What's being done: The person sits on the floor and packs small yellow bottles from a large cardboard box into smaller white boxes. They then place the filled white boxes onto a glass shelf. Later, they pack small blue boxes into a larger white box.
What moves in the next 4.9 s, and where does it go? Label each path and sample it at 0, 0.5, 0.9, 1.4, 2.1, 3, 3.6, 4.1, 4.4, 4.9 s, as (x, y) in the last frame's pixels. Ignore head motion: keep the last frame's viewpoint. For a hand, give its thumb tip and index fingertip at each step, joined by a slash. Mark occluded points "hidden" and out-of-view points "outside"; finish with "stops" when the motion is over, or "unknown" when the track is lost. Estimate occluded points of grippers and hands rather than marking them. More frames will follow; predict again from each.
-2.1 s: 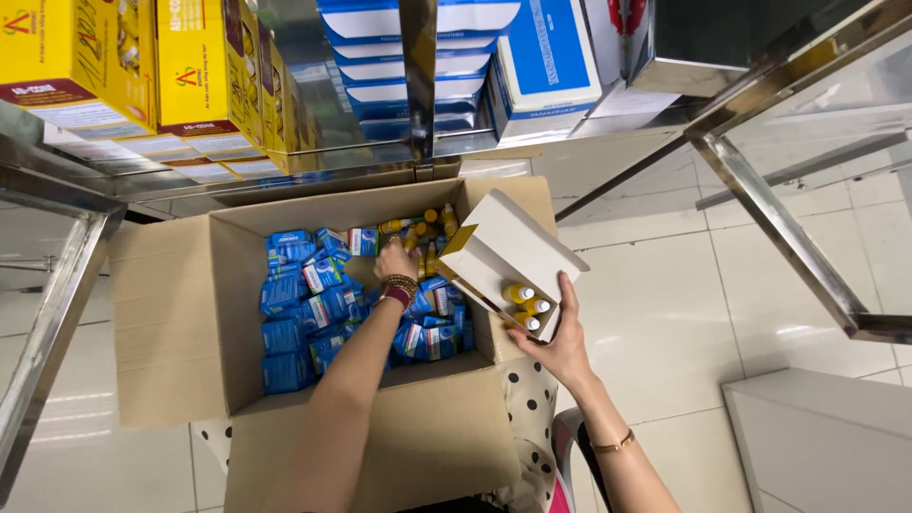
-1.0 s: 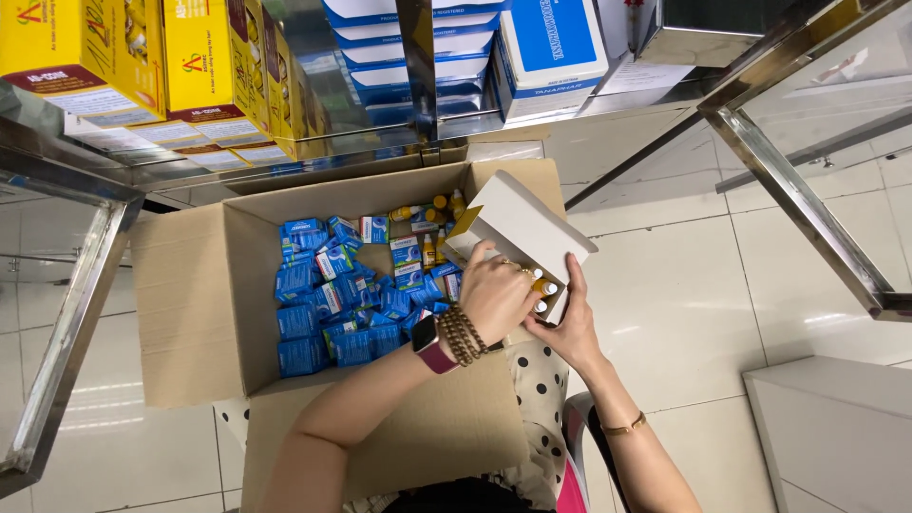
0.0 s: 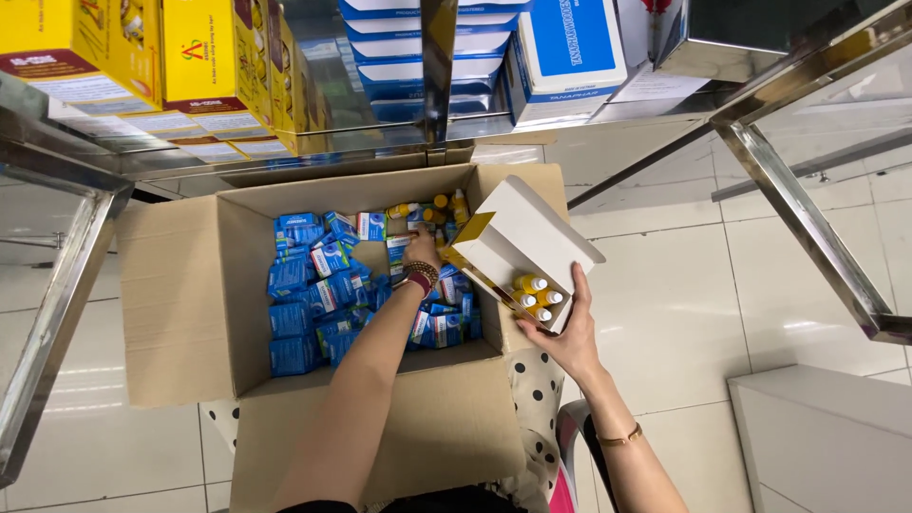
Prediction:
small yellow bottle with white cap: (423, 249) (416, 248) (506, 263) (518, 272) stops
left hand: (435, 252)/(421, 230) (417, 245)/(414, 239) (512, 273)/(512, 262) (499, 231)/(499, 227) (452, 259)/(434, 241) (521, 275)/(513, 261) (524, 266)/(509, 261) (413, 218)/(423, 203) (413, 222)/(415, 221) (412, 224)/(412, 228)

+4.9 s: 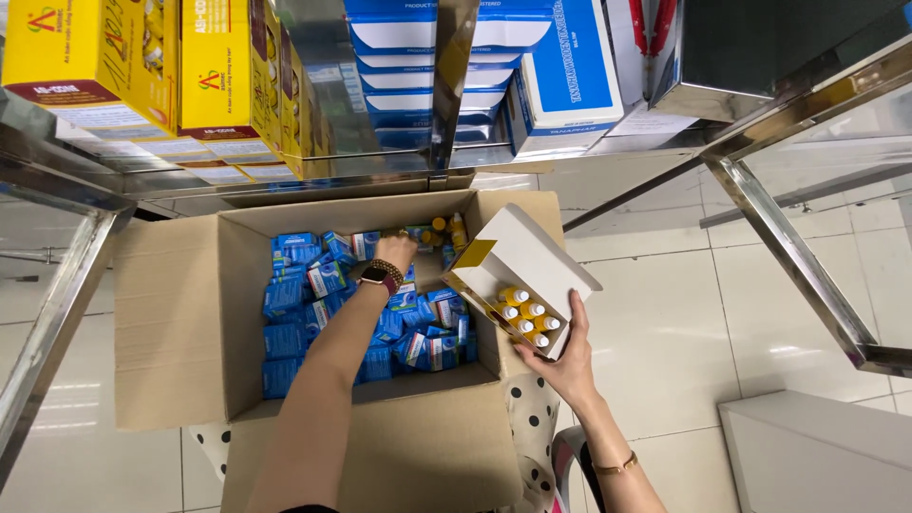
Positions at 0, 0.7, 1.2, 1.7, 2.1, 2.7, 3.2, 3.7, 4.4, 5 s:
small yellow bottle with white cap: (409, 234) (504, 288) stops
small yellow bottle with white cap: hidden hidden hidden hidden hidden (418, 259) (437, 298) (492, 298) stops
left hand: (408, 244)/(407, 249) (496, 304)/(494, 287) (490, 290)/(488, 287) (459, 259)/(448, 246) (419, 222)/(417, 225) (424, 267)/(414, 267) (435, 304)/(445, 282) (498, 293)/(486, 294) (431, 267)/(435, 247) (423, 264)/(420, 246)

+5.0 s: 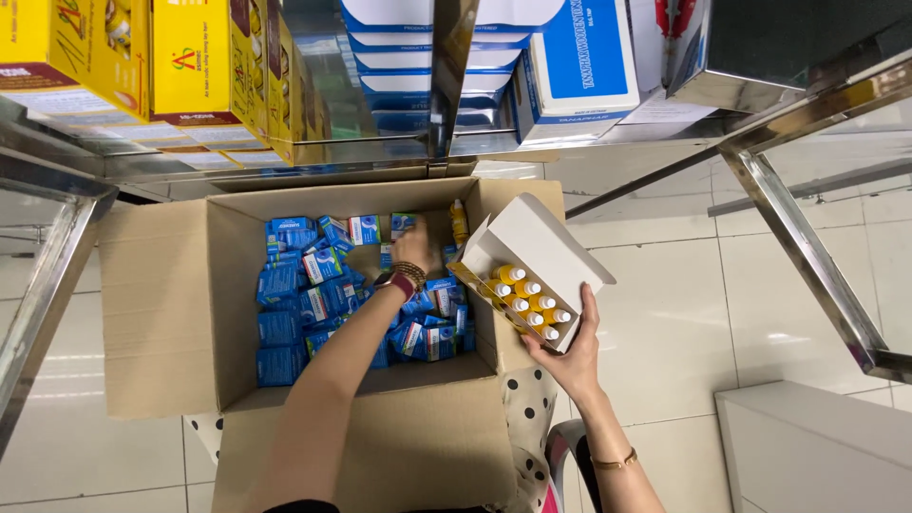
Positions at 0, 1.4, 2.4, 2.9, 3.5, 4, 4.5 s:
small yellow bottle with white cap: (459, 228) (459, 228) (433, 210) (501, 269) stops
small yellow bottle with white cap: hidden hidden (460, 233) (460, 233) (460, 233) (457, 227) (449, 218)
left hand: (427, 244)/(425, 225) (415, 196)/(413, 190) (443, 217)/(414, 195) (512, 275)/(513, 260) (431, 207)/(432, 199) (456, 237)/(442, 228) (438, 229)/(430, 211)

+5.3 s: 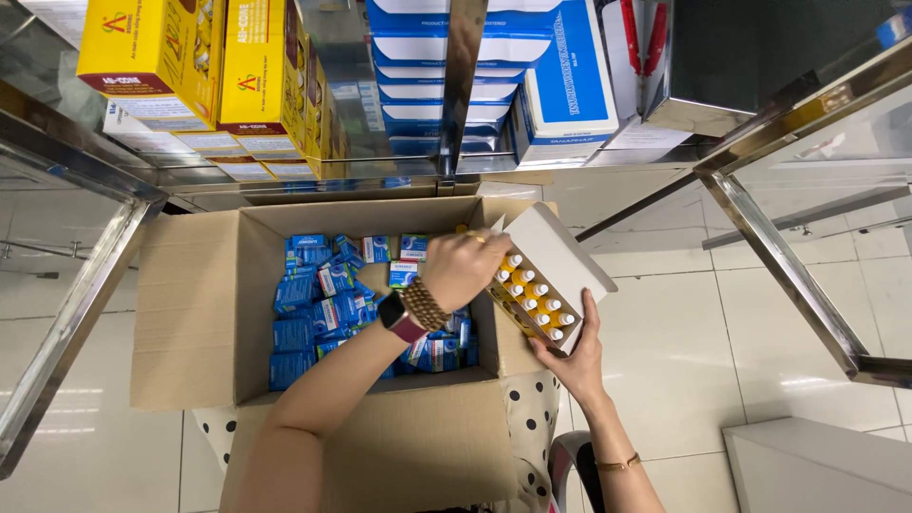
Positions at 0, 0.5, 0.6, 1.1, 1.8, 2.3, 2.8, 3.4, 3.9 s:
yellow carton with white interior: (544, 282) (538, 285) (535, 285) (535, 282) (536, 282) (532, 285) (533, 282) (523, 284) (513, 302)
small yellow bottle with white cap: (462, 228) (446, 237) (443, 239) (432, 246) (495, 269) (479, 264) hidden hidden hidden
left hand: (498, 253)/(500, 242) (448, 243)/(453, 233) (456, 240)/(463, 231) (431, 260)/(427, 255) (500, 276)/(502, 254) (489, 270)/(483, 238) (477, 255)/(480, 242) (467, 286)/(464, 264) (440, 276)/(462, 261)
right hand: (532, 341)/(590, 291) (531, 343)/(591, 295) (529, 343)/(588, 295) (530, 340)/(587, 291) (526, 341)/(583, 291) (527, 344)/(584, 294) (534, 338)/(614, 292) (557, 300)/(571, 270) (582, 320)/(549, 299)

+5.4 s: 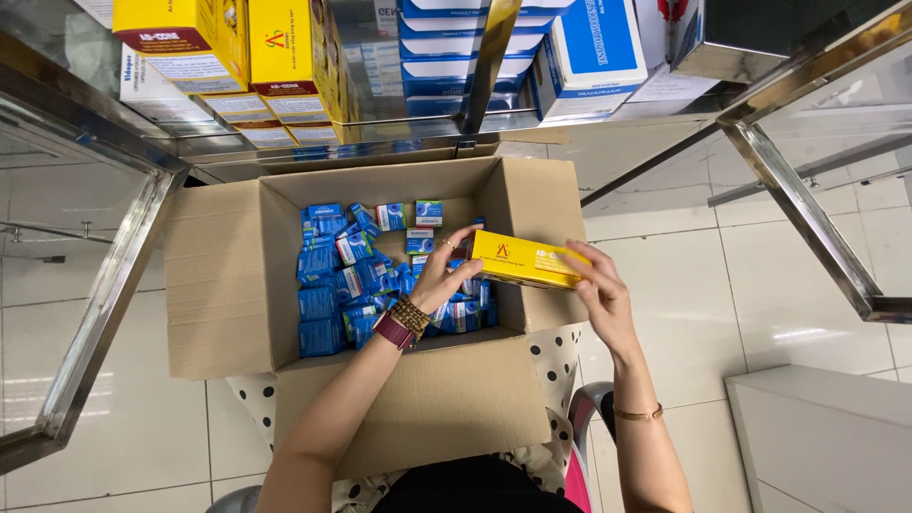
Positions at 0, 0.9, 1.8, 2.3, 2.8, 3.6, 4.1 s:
yellow carton with white interior: (529, 261) (535, 264) (251, 10) outside outside stops
blue and white Suremed carton: hidden hidden outside outside outside (719, 110) (528, 269)
left hand: (481, 262)/(479, 226) (495, 289)/(482, 230) (310, 82)/(233, 81) (317, 14)/(231, 28) (381, 225)/(340, 199) (398, 263)/(390, 250) (470, 249)/(470, 229)
right hand: (575, 282)/(562, 258) (587, 268)/(575, 255) (542, 268)/(538, 244) (537, 266)/(532, 247) (567, 34)/outside (708, 211)/(769, 169) (551, 325)/(565, 295)

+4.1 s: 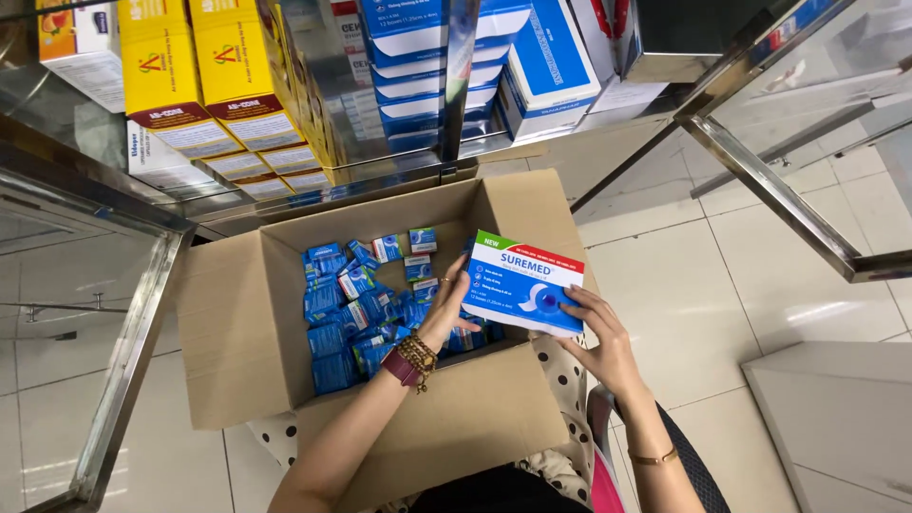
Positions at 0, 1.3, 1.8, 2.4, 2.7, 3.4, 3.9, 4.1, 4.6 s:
blue and white Suremed carton: (523, 285) (509, 266) (505, 267) (529, 269) (533, 270) (523, 270) stops
small blue Suremed box: hidden hidden hidden hidden (442, 320) (548, 286) stops
left hand: (464, 273)/(463, 253) (442, 265)/(444, 265) (436, 265)/(402, 244) (449, 297)/(430, 299) (437, 325)/(428, 310) (542, 271)/(544, 265) (548, 295)/(539, 269) (503, 286)/(497, 270) (350, 323)/(349, 297)
right hand: (555, 337)/(563, 305) (577, 276)/(600, 237) (554, 277)/(573, 224) (584, 281)/(607, 229) (587, 280)/(613, 231) (570, 283)/(591, 236) stops

